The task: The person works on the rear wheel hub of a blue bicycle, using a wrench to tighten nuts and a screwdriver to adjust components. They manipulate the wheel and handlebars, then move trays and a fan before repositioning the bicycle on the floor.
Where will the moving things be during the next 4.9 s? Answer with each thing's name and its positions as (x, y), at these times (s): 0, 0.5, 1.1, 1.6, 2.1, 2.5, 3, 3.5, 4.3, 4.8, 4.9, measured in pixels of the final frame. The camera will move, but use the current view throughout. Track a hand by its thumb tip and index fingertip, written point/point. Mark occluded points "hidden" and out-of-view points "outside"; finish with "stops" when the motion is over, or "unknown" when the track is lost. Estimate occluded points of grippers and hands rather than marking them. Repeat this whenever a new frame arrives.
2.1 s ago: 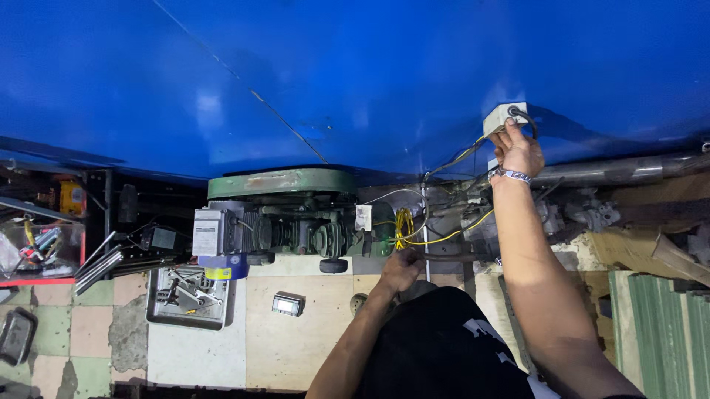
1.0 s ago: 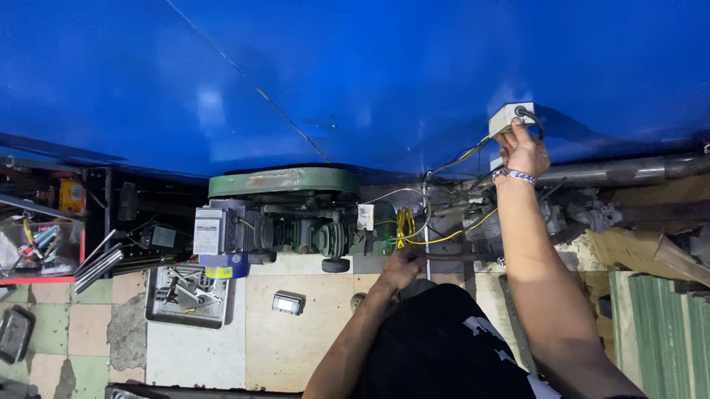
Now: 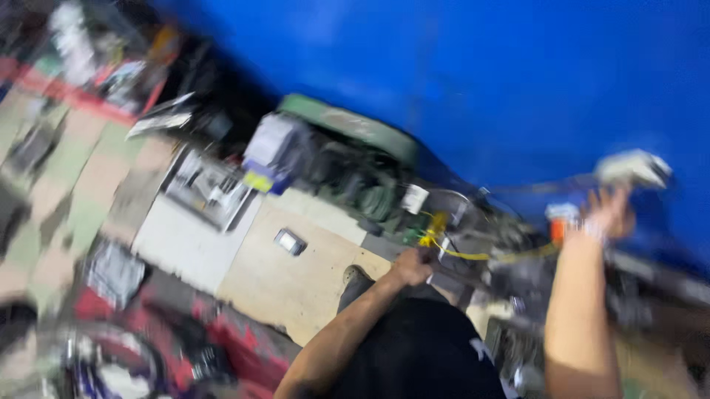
blue bicycle with white basket: (94, 371) (94, 371) (94, 371) (94, 371) (94, 371) outside outside outside outside outside outside
left hand: (436, 266)/(435, 260) (316, 264)/(316, 263) (163, 381)/(169, 377) outside outside outside outside outside outside outside outside
right hand: (620, 183)/(610, 179) (305, 256)/(309, 254) (178, 352)/(185, 347) outside outside outside outside outside outside outside outside

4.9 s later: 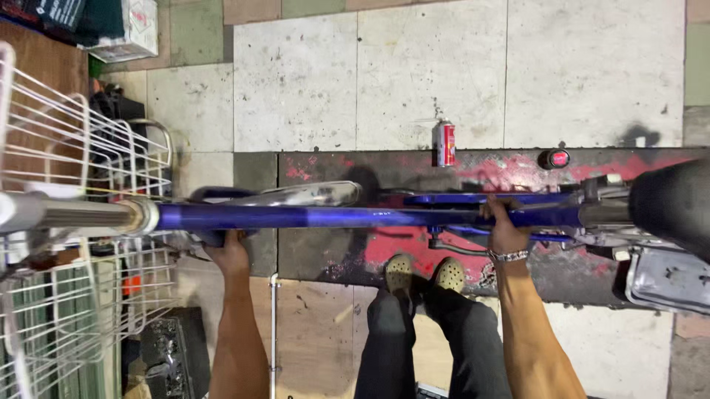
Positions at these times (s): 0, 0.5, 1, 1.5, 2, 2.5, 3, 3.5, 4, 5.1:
blue bicycle with white basket: (372, 216) (399, 224) (382, 236) (400, 238) (421, 307) (432, 343) (425, 332) (412, 305) (457, 272) (451, 252)
left hand: (232, 219)/(219, 214) (244, 223)/(237, 213) (251, 233)/(246, 230) (288, 273)/(297, 263) outside outside outside outside outside outside
right hand: (489, 194)/(491, 199) (483, 214)/(482, 220) (477, 225)/(477, 228) (577, 319)/(541, 310) outside/(678, 338) outside/(690, 370) outside/(683, 364) outside outside outside

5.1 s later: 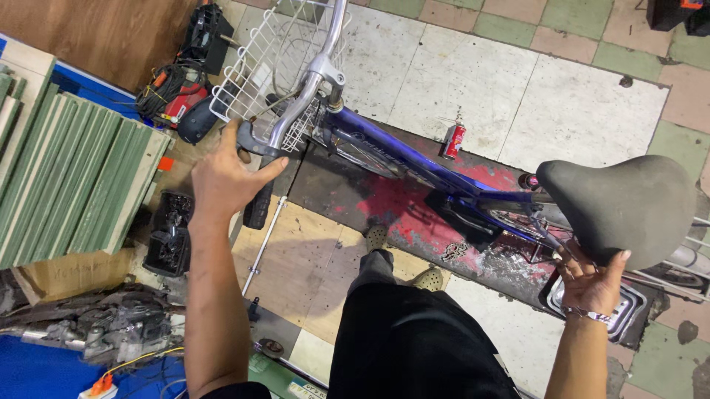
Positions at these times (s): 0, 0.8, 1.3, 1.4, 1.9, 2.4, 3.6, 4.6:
blue bicycle with white basket: (433, 175) (457, 185) stops
left hand: (284, 164)/(235, 118) (420, 266)/(419, 239) (303, 230)/(333, 228) (264, 232)/(295, 233) (218, 187)/(227, 188) (244, 151)/(249, 158) (448, 246)/(449, 253) outside
right hand: (628, 255)/(590, 241) (466, 239)/(439, 233) (323, 236)/(327, 222) (331, 228)/(336, 224) (317, 220)/(322, 222) (284, 190)/(293, 192) (464, 322)/(462, 317) outside

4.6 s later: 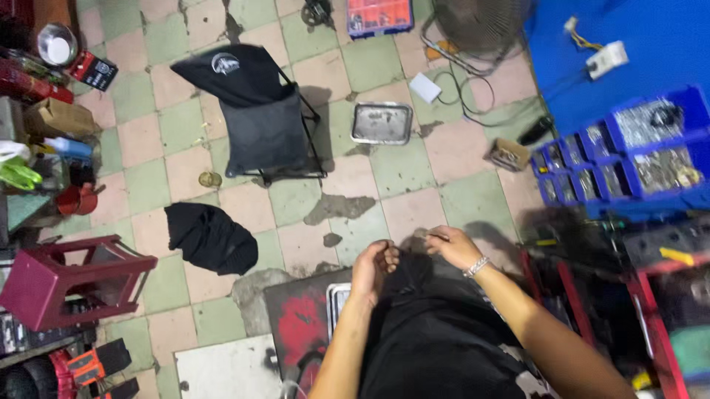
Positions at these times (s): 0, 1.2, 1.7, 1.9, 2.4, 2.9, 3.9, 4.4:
metal floor fan: (477, 20) (477, 20) (492, 3) (491, 21) (497, 7) outside hidden hidden
left hand: (378, 245)/(388, 246) (319, 44)/(328, 46) (376, 76)/(383, 79) (408, 78)/(417, 83) (409, 63)/(417, 70) (422, 53)/(430, 62) (381, 293)/(378, 285) (429, 360)/(418, 349)
right hand: (428, 243)/(426, 242) (378, 74)/(381, 76) outside outside outside outside (366, 225)/(357, 227) (392, 340)/(386, 339)

